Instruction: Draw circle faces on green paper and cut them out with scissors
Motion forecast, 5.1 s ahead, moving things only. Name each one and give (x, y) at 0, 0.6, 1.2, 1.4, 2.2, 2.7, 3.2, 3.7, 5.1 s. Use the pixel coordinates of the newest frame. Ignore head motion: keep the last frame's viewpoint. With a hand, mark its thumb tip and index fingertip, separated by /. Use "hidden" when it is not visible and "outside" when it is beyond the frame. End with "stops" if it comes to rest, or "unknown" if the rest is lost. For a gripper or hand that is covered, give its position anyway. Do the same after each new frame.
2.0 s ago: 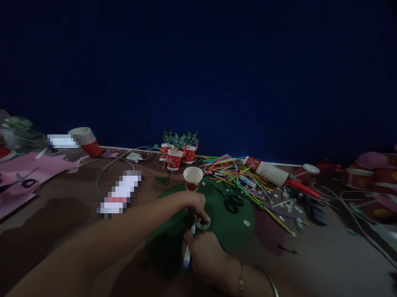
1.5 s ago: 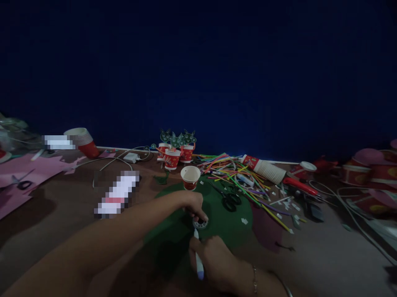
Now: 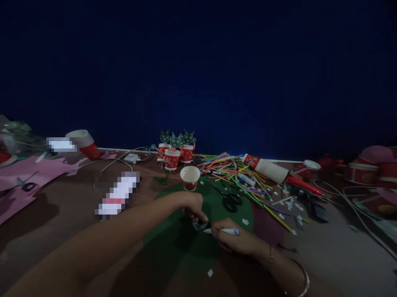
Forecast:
white marker pen: (223, 231) (223, 220) (224, 210) (230, 207) (215, 224) (218, 219) (214, 219) (215, 219) (223, 208)
small tape roll: (200, 223) (200, 222) (200, 222) (199, 221) (178, 207) (197, 219) (197, 222) (197, 216) (199, 215)
left hand: (207, 224)/(195, 223) (207, 226)/(195, 222) (207, 229)/(194, 220) (205, 224)/(195, 222) (178, 218)/(179, 199) (196, 228)/(201, 213) (193, 232)/(199, 216) (194, 227)/(201, 208) (197, 224)/(200, 211)
right hand: (213, 235)/(223, 243) (217, 223)/(222, 231) (218, 211)/(224, 217) (223, 209)/(227, 215) (215, 234)/(208, 225) (218, 225)/(211, 220) (208, 241)/(205, 216) (213, 236)/(207, 217) (218, 203)/(212, 206)

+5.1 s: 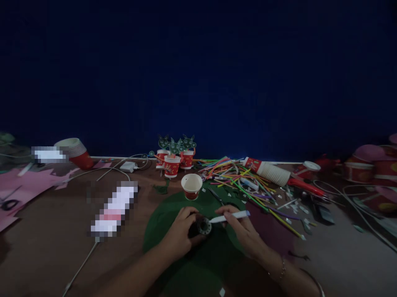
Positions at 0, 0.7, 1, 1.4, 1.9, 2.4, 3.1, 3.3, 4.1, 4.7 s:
white marker pen: (230, 217) (215, 222) (213, 218) (203, 211) (198, 229) (216, 221) (226, 229) (224, 236) (214, 217) (216, 214)
left hand: (204, 236)/(205, 221) (205, 237)/(204, 222) (203, 238)/(204, 219) (204, 240)/(203, 219) (200, 236)/(202, 220) (204, 240)/(203, 220) (204, 238)/(204, 219) (201, 245)/(206, 226) (199, 240)/(203, 222) (201, 227)/(203, 215)
right hand: (225, 212)/(219, 215) (211, 220)/(210, 226) (208, 216)/(209, 223) (201, 215)/(207, 221) (199, 232)/(198, 226) (210, 223)/(206, 225) (223, 233)/(217, 230) (222, 243)/(217, 241) (219, 227)/(207, 219) (220, 231)/(208, 215)

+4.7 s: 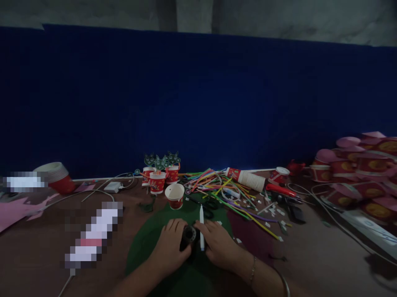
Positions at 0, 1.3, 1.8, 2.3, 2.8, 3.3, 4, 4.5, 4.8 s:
white marker pen: (202, 228) (203, 227) (205, 228) (205, 227) (214, 224) (205, 232) (201, 231) (190, 225) (183, 237)
small tape roll: (190, 234) (190, 238) (192, 238) (192, 238) (192, 239) stops
left hand: (187, 243)/(189, 230) (188, 248)/(193, 231) (190, 248)/(194, 232) (189, 249)/(194, 232) (190, 250)/(193, 233) (190, 251)/(194, 235) (192, 251)/(193, 231) (192, 252)/(194, 225) (190, 254)/(192, 230)
right hand: (206, 245)/(194, 229) (211, 239)/(195, 227) (212, 240)/(196, 229) (213, 240)/(196, 228) (209, 230)/(201, 221) (202, 230)/(201, 237) (197, 229)/(198, 237) (189, 228)/(193, 235) (185, 240)/(186, 237)

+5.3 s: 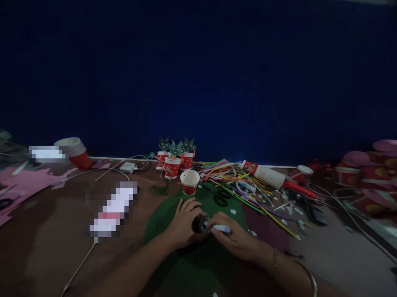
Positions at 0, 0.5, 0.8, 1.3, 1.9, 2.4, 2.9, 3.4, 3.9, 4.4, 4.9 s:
white marker pen: (218, 228) (227, 204) (219, 214) (224, 201) (229, 192) (220, 211) (224, 209) (234, 210) (217, 198) (224, 210) (222, 216)
small tape roll: (205, 225) (206, 225) (206, 220) (212, 210) (219, 195) (219, 195) (219, 195) (219, 195) (214, 189) stops
left hand: (206, 238)/(206, 219) (204, 238)/(204, 219) (204, 231)/(204, 217) (200, 226)/(203, 208) (207, 244)/(207, 204) (185, 214)/(192, 201) (186, 212)/(191, 203) (190, 217)/(201, 207) (189, 215)/(197, 206) (189, 210)/(193, 204) (190, 210)/(194, 205)
right hand: (214, 228)/(208, 230) (225, 203)/(220, 207) (219, 234)/(210, 215) (217, 218)/(214, 203) (224, 205)/(220, 190) (225, 224)/(214, 213) (219, 217)/(216, 211) (224, 202)/(219, 208) (217, 193)/(209, 197) (211, 209)/(215, 211) (209, 216)/(217, 218)

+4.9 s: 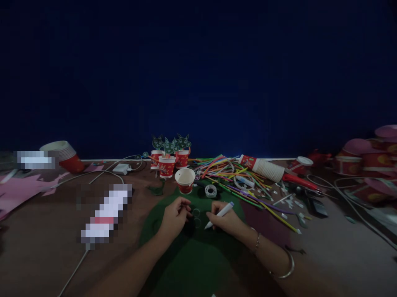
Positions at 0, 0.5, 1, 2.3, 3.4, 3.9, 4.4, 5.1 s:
left hand: (186, 210)/(190, 205) (187, 209)/(190, 206) (186, 209)/(190, 205) (187, 209)/(190, 205) (187, 209)/(190, 205) (187, 209)/(190, 205) (187, 209)/(190, 205) (192, 215)/(201, 209)

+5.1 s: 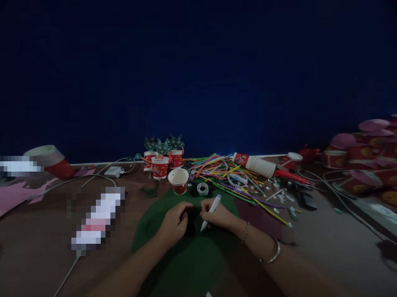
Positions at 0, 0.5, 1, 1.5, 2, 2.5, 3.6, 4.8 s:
left hand: (187, 216)/(196, 210) (186, 210)/(191, 205) (185, 206)/(189, 203) stops
right hand: (201, 216)/(206, 216) (200, 208)/(206, 210) (203, 210)/(210, 212) (202, 214)/(209, 216) (202, 215)/(208, 216) (202, 212)/(208, 214) (203, 207)/(209, 210) (206, 213)/(211, 213)

